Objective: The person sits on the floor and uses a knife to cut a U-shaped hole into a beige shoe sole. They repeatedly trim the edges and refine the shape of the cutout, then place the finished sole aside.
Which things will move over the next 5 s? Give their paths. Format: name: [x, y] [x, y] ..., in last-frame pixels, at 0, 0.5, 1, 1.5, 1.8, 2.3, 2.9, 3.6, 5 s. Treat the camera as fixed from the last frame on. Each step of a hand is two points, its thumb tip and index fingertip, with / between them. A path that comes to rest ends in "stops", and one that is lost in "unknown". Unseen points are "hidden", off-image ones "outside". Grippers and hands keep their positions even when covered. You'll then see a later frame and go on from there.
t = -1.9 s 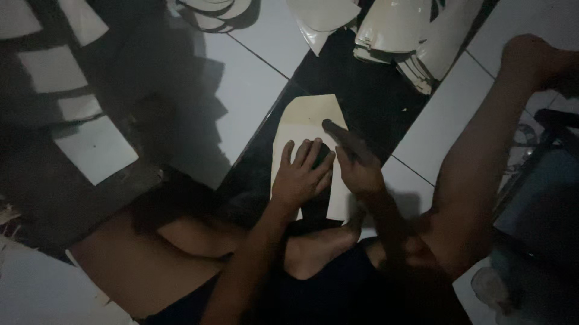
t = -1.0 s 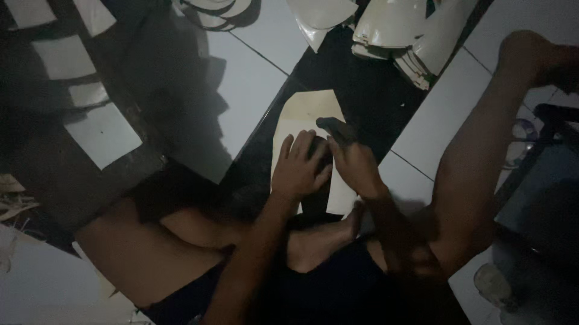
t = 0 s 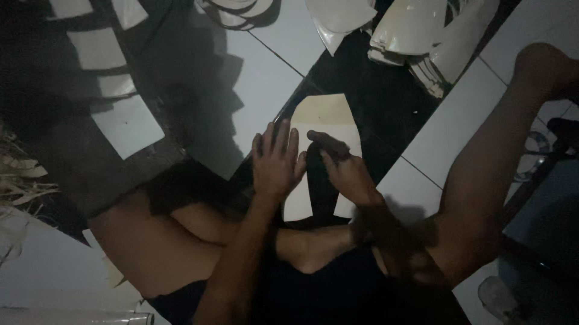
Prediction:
small dark hammer: [329, 144] [322, 152] [314, 165] [408, 149] [413, 145] [449, 189] stops
beige U-shaped shoe piece: [324, 127] [321, 130] [324, 131] [326, 130] [321, 134] [354, 151] [353, 137] [574, 10] [493, 40]
left hand: [303, 155]/[293, 130] [297, 152]/[293, 128] [283, 148]/[286, 126] [300, 150]/[280, 124] [293, 158]/[291, 134] [313, 165]/[292, 123] [299, 137]/[292, 127] [394, 22]/[380, 3] outside
right hand: [322, 156]/[318, 131] [318, 165]/[322, 164] [316, 177]/[313, 160] [399, 153]/[406, 154] [397, 155]/[410, 144] [370, 167]/[365, 154] [378, 168]/[374, 156] [516, 107]/[524, 84] [406, 163]/[419, 134]

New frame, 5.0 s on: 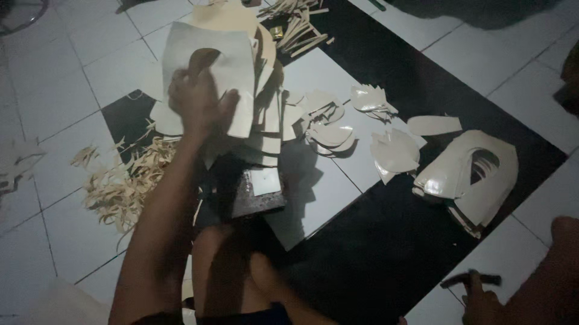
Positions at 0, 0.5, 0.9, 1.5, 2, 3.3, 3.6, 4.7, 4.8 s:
beige U-shaped shoe piece: [210, 68] [218, 70] [204, 66] [384, 197] [410, 253] [420, 266] [395, 258] [372, 252] [379, 253]
beige U-shaped shoe piece: hidden hidden hidden [399, 190] [417, 240] [289, 114] [249, 203] stops
beige U-shaped shoe piece: hidden hidden hidden [393, 196] [413, 247] hidden hidden [380, 151] [340, 159]
left hand: [233, 99]/[211, 86] [213, 33]/[223, 49] [209, 63]/[206, 55] [362, 197]/[371, 199] [366, 226]/[379, 222] [396, 278]/[396, 279] [377, 253]/[392, 256] [374, 259]/[383, 249] [380, 269]/[387, 254]
right hand: [463, 296]/[475, 270] [457, 285]/[474, 276] [448, 282]/[465, 287] [399, 234]/[392, 214] [446, 249]/[426, 240] [292, 65]/[286, 70] [383, 108]/[375, 110] [337, 74]/[322, 79] [325, 66]/[309, 75]

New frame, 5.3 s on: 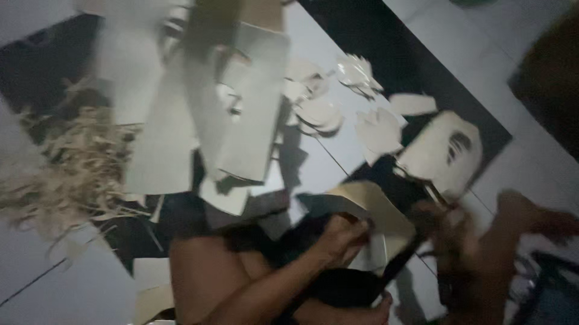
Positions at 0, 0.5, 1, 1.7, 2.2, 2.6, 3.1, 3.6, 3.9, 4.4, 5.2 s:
small dark hammer: [432, 243] [432, 243] [432, 243] [432, 243] [432, 243] [432, 243] [432, 243] [428, 236] [407, 236] [389, 230] [390, 228]
beige U-shaped shoe piece: [371, 217] [343, 166] [322, 170] [311, 187] [304, 187] [303, 185] [304, 183] [305, 193] [307, 191] [309, 190] [313, 190]
left hand: [367, 222]/[371, 215] [360, 180]/[365, 177] [331, 220]/[333, 210] [325, 219]/[331, 214] [354, 224]/[358, 213] [353, 224]/[359, 215] [350, 224]/[357, 218] [359, 219]/[362, 216] [361, 223]/[367, 215] [364, 224]/[368, 217] [358, 223]/[365, 216]
right hand: [448, 201]/[416, 203] [419, 230]/[439, 220] [350, 232]/[360, 225] [374, 217]/[372, 215] [371, 221]/[367, 213] [373, 220]/[367, 214] [379, 230]/[365, 217] [427, 250]/[432, 252] [396, 239]/[398, 238] [382, 240]/[386, 237] [386, 226]/[389, 221]

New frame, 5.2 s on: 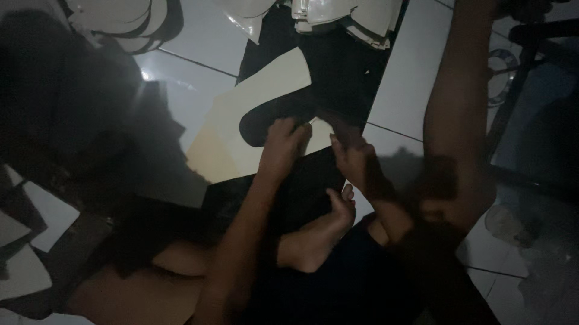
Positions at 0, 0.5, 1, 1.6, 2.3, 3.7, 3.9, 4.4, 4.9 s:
small dark hammer: [341, 129] [333, 138] [332, 134] [321, 140] [317, 140] [310, 150] [333, 130] stops
beige U-shaped shoe piece: [232, 126] [233, 128] [231, 125] [230, 127] [229, 125] [228, 128] [238, 124] [250, 121] [255, 123]
left hand: [303, 140]/[307, 128] [306, 138]/[305, 129] [293, 144]/[297, 135] [299, 142]/[289, 136] [285, 148]/[283, 140] [280, 156]/[270, 147] [293, 145]/[285, 141] [304, 138]/[299, 133] [296, 150]/[299, 137]
right hand: [332, 135]/[335, 124] [326, 148]/[322, 128] [326, 146]/[330, 154] [316, 150]/[319, 140] [309, 149]/[304, 129] [310, 161]/[319, 155] [325, 144]/[330, 141] [321, 138]/[326, 128] [329, 147]/[336, 155]

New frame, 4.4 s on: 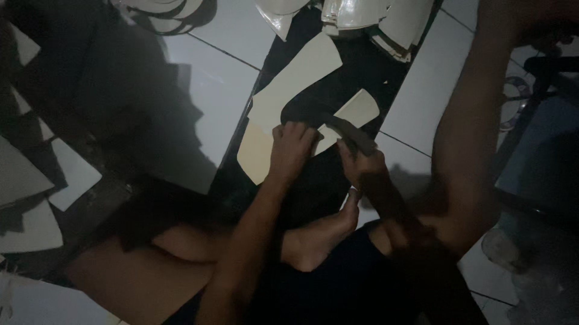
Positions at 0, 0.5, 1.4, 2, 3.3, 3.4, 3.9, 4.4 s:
small dark hammer: [351, 134] [349, 139] [337, 146] [333, 150] [360, 136] [349, 141] [337, 141] [338, 141]
beige U-shaped shoe piece: [268, 117] [272, 120] [271, 116] [271, 113] [313, 159] stops
left hand: [319, 140]/[314, 135] [309, 151]/[314, 139] [305, 152]/[308, 140] [306, 153]/[305, 142] [317, 141]/[311, 136] [315, 143]/[310, 133] [308, 149]/[312, 140] [308, 150]/[308, 141]
right hand: [337, 141]/[342, 133] [341, 152]/[347, 161] [333, 156]/[340, 156] [327, 160]/[336, 154] [348, 147]/[357, 144] [340, 153]/[346, 146] [332, 153]/[336, 140] [333, 153]/[344, 144]

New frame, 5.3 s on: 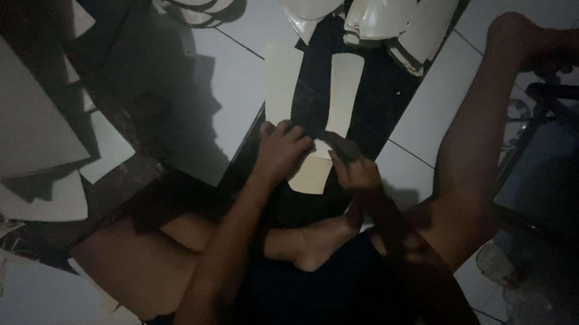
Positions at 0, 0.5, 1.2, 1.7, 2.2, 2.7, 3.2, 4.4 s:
small dark hammer: [342, 146] [332, 150] [330, 153] [354, 151] [354, 152] [355, 153] [344, 157] [344, 142]
beige U-shaped shoe piece: [313, 160] [310, 160] [310, 162] [339, 156] [336, 157] [335, 158] [343, 148] [326, 162]
left hand: [310, 151]/[309, 145] [307, 151]/[305, 137] [306, 155]/[302, 141] [330, 151]/[327, 138] [318, 155]/[325, 148] [319, 153]/[322, 146] [318, 154]/[319, 142] [315, 172]/[308, 163]
right hand: [329, 157]/[330, 147] [330, 163]/[337, 171] [327, 175]/[326, 168] [351, 164]/[353, 145] [350, 163]/[349, 153] [344, 165]/[350, 153] [339, 168]/[342, 161] [333, 147]/[344, 132]

